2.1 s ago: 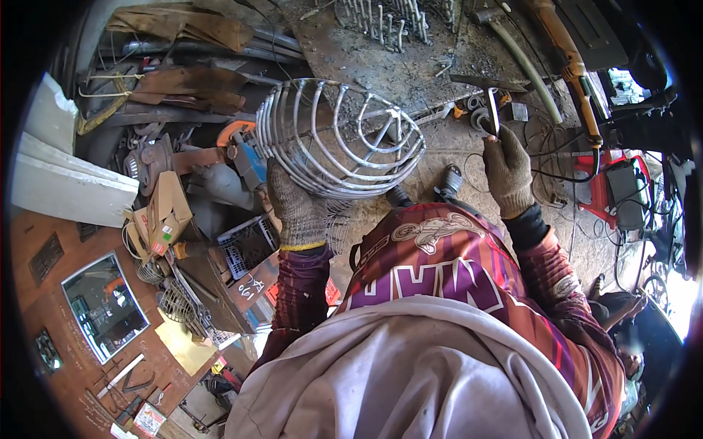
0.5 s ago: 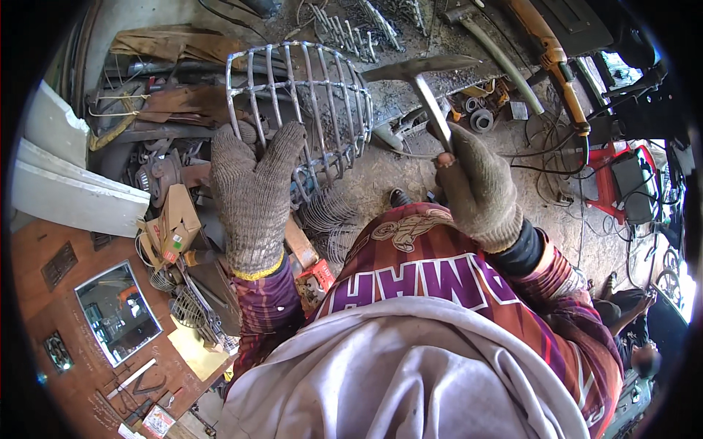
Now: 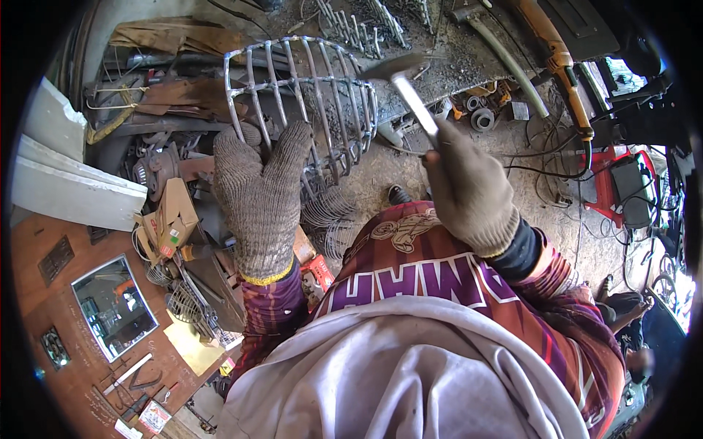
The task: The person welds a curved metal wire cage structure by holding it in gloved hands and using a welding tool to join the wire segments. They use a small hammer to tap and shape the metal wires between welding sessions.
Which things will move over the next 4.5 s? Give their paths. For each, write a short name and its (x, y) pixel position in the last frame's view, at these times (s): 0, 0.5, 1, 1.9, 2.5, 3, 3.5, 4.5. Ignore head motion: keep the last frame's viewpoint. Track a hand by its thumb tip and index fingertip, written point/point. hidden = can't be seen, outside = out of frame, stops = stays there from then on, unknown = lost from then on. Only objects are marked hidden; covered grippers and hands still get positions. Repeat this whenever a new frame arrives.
domed metal wire cage: (304, 110) (307, 113) (299, 115) (300, 105) (306, 112) (308, 113) (317, 113) (326, 99)
small metal chipping hammer: (412, 99) (413, 99) (485, 76) (405, 107) (383, 109) (395, 98) (418, 107) (381, 104)
left hand: (306, 131)/(272, 139) (307, 138)/(269, 148) (286, 155)/(259, 138) (306, 145)/(271, 141) (306, 138)/(289, 134) (313, 142)/(290, 136) (323, 143)/(297, 132) (349, 141)/(323, 133)
right hand: (437, 158)/(438, 118) (435, 160)/(437, 122) (475, 138)/(474, 113) (432, 164)/(431, 122) (426, 160)/(425, 115) (428, 158)/(428, 110) (429, 162)/(426, 110) (415, 164)/(409, 109)

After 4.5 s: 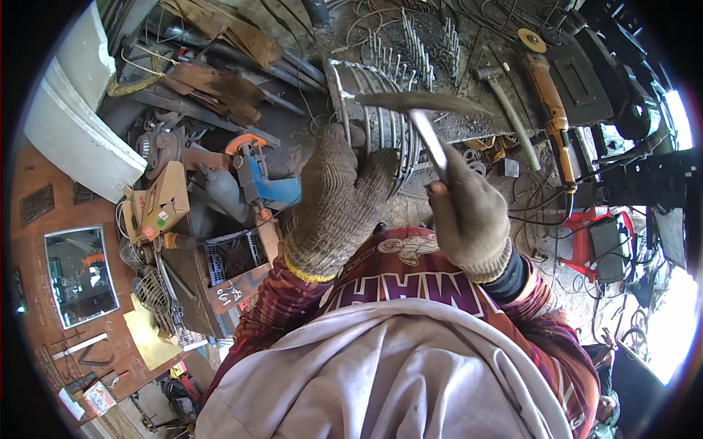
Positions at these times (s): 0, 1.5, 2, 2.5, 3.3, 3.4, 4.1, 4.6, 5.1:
domed metal wire cage: (376, 119) (328, 139) (327, 146) (337, 152) (330, 148) (330, 147) (365, 141) (389, 146) (378, 139)
small metal chipping hammer: (426, 132) (517, 90) (506, 84) (507, 85) (516, 100) stops
left hand: (386, 157)/(365, 146) (252, 145)/(262, 144) (241, 149)/(258, 136) (246, 140)/(268, 134) (228, 159)/(260, 134) (226, 161)/(257, 135) (258, 141)/(285, 125) (293, 142)/(316, 130) (287, 137)/(310, 124)
right hand: (436, 187)/(442, 142) (513, 115)/(517, 103) (504, 103)/(508, 95) (500, 103)/(505, 100) (494, 123)/(503, 107) (489, 136)/(486, 123) (422, 249)/(389, 206) (453, 191)/(408, 170) (467, 175)/(461, 136)

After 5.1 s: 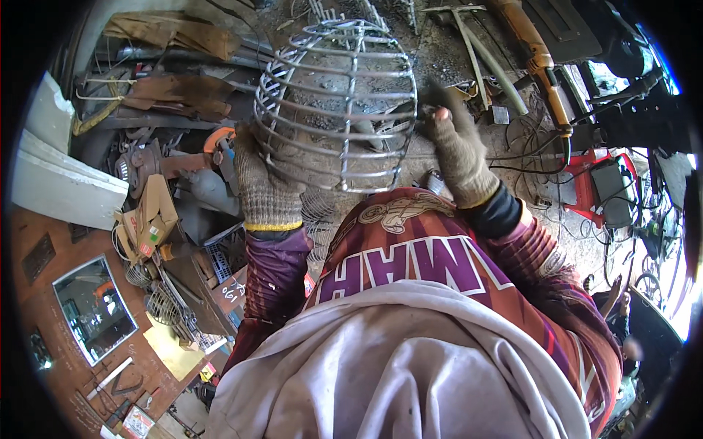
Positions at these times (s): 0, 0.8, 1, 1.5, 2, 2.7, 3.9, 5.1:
domed metal wire cage: (336, 106) (309, 83) (299, 102) (281, 64) (309, 63) (349, 55) (364, 69) (338, 68)
small metal chipping hammer: (468, 46) (463, 37) (462, 36) (461, 35) (463, 28) (483, 99) (384, 116) (383, 107)
left hand: (238, 127)/(259, 109) (312, 89)/(281, 49) (291, 62)/(275, 40) (230, 77)/(232, 79) (259, 87)/(251, 81) (311, 78)/(304, 26) (354, 51)/(360, 16) (306, 54)/(307, 23)
right hand: (435, 131)/(427, 86) (350, 78)/(327, 46) (304, 42)/(298, 19) (460, 67)/(480, 54) (469, 57)/(474, 56) (470, 138)/(472, 122) (383, 167)/(395, 145) (380, 158)/(395, 141)

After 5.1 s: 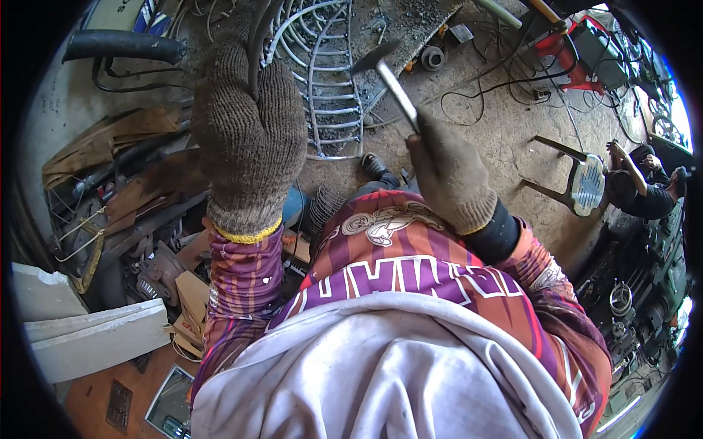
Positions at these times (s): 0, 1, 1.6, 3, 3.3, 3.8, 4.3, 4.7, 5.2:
domed metal wire cage: (319, 66) (326, 63) (328, 62) (330, 38) (332, 43) (328, 43) (332, 25) stops
small metal chipping hammer: (394, 86) (387, 78) (407, 73) (387, 94) (407, 77) (403, 69) (401, 61) (396, 50) (399, 51)
left hand: (268, 70)/(245, 35) (280, 64)/(280, 30) (287, 58)/(283, 23) (271, 33)/(260, 2) (289, 34)/outside (274, 46)/(257, 18) (293, 33)/outside (288, 33)/outside (292, 30)/outside
right hand: (413, 142)/(416, 115) (413, 130)/(413, 99) (418, 134)/(421, 98) (442, 109)/(418, 79) (438, 110)/(427, 76) (436, 110)/(432, 77) (434, 99)/(428, 65) (430, 90)/(426, 56) (433, 92)/(426, 59)

